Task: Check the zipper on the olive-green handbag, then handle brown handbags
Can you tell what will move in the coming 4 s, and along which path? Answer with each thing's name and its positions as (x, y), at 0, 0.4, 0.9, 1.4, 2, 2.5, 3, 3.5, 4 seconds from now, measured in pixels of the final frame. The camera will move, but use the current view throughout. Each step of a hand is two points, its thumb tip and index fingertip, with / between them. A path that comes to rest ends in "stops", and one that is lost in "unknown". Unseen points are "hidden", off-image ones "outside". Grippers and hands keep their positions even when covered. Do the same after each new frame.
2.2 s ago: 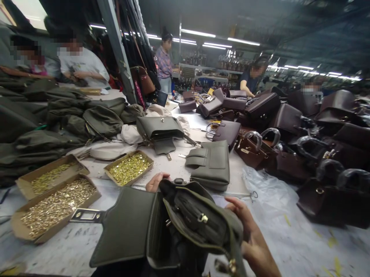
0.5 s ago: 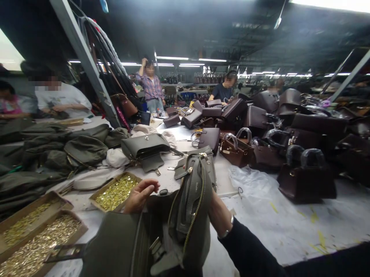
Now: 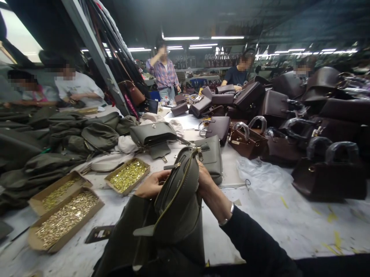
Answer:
olive-green zippered handbag: (171, 215) (171, 224) (168, 222) (169, 216) (172, 226) (171, 239) (166, 246) (161, 249) (162, 250)
right hand: (184, 160)/(188, 166) (173, 179)/(169, 182) (179, 189)/(175, 190) (181, 191)/(180, 192) (183, 198)/(185, 202) (182, 190)/(176, 198) (173, 194)/(181, 205) (170, 201)/(166, 202) (169, 200)/(171, 200)

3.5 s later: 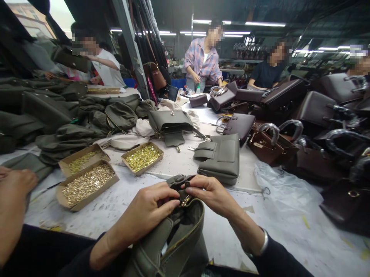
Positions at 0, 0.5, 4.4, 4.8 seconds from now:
olive-green zippered handbag: (173, 237) (174, 238) (184, 192) (177, 213)
left hand: (176, 200)/(180, 200) (177, 190)/(184, 187) (179, 175)/(181, 177) (179, 175)/(182, 177)
right hand: (186, 191)/(181, 191) (184, 190)/(186, 190) (186, 174)/(189, 174) (188, 177)/(189, 177)

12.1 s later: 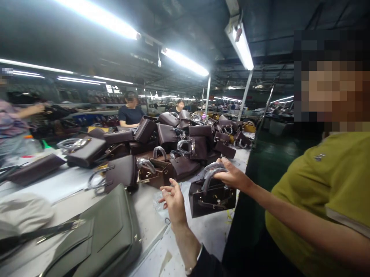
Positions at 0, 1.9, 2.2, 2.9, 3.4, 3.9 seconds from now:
brown handbag with wrapped handles: (155, 173) (157, 173) (158, 171) (159, 171) (168, 169) (168, 169)
right hand: (223, 157)/(216, 157) (226, 177)/(221, 178) (217, 179)/(211, 179) (208, 185)/(206, 177) (213, 176)/(207, 164) (218, 173)/(208, 167)

